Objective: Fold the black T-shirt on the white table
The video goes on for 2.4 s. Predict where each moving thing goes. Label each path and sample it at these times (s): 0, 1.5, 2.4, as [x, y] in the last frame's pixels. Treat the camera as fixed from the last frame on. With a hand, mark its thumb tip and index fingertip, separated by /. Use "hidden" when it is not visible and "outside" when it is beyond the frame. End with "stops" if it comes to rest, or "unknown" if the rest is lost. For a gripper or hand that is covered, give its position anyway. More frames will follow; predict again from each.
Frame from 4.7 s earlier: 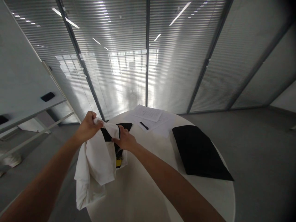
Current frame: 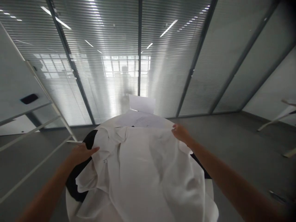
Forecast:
white shirt: [143, 173] hidden [136, 173]
right hand: [174, 130]/[174, 128] [143, 141]/[132, 128] [135, 155]/[138, 150]

